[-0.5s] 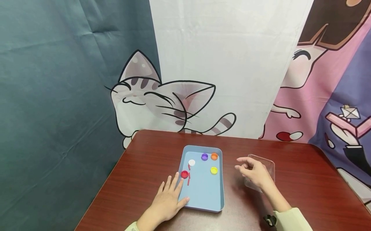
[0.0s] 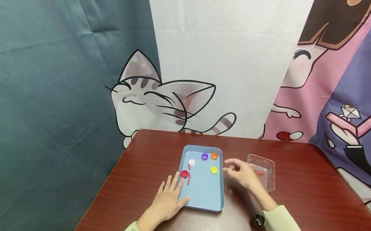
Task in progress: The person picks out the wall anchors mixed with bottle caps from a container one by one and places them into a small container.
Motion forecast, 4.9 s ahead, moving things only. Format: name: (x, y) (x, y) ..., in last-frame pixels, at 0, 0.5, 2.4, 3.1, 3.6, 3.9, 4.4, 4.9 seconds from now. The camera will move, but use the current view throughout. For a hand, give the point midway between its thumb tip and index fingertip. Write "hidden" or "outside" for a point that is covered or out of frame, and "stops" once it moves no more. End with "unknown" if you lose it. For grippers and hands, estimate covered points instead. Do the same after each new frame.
right hand: (225, 168) (216, 170) (192, 181) (188, 184) (187, 185) (187, 185) (188, 185) (193, 182)

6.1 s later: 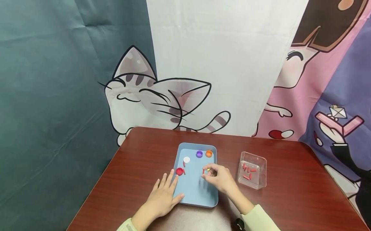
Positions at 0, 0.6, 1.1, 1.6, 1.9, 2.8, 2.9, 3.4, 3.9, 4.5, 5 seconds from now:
red plastic wall anchor: (203, 171) (219, 168) (238, 165) (252, 165) (257, 165) hidden hidden hidden (252, 175) stops
right hand: (203, 175) (220, 171) (237, 168) (253, 167) (258, 167) (232, 164) (228, 163) (212, 166) (200, 167) (188, 170) (185, 173)

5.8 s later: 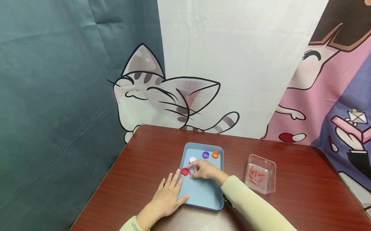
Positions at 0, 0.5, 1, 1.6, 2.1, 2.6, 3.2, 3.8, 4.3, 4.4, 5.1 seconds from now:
red plastic wall anchor: (190, 172) (190, 172) (190, 170) (194, 167) (207, 165) (219, 165) (231, 165) (249, 164) (260, 164) (261, 165) hidden
right hand: (189, 175) (188, 175) (189, 175) (194, 171) (207, 168) (218, 168) (231, 168) (250, 168) (262, 168) (262, 168) (263, 164)

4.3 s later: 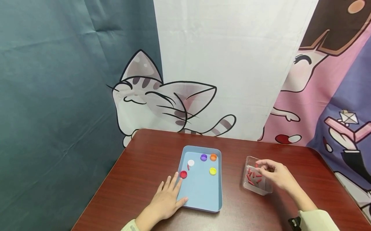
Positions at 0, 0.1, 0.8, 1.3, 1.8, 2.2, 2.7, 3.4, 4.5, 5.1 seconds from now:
right hand: (258, 168) (259, 169) (260, 165) (248, 164) (234, 163) (226, 163) (218, 164) (205, 165) (192, 171) (190, 171)

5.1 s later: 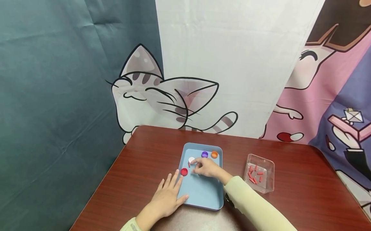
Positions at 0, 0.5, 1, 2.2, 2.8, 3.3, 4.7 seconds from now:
red plastic wall anchor: (189, 165) (189, 165) (188, 165) (189, 167) (189, 167) (192, 167) (210, 161)
right hand: (191, 169) (190, 169) (189, 168) (189, 170) (189, 170) (192, 171) (209, 164)

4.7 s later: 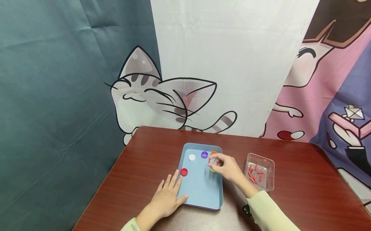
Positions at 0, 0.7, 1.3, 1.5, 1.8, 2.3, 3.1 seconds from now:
red plastic wall anchor: (209, 161) (222, 160) (237, 160) (243, 158) (250, 158) (260, 162) hidden
right hand: (209, 164) (222, 164) (237, 162) (244, 162) (251, 162) (260, 166) unknown

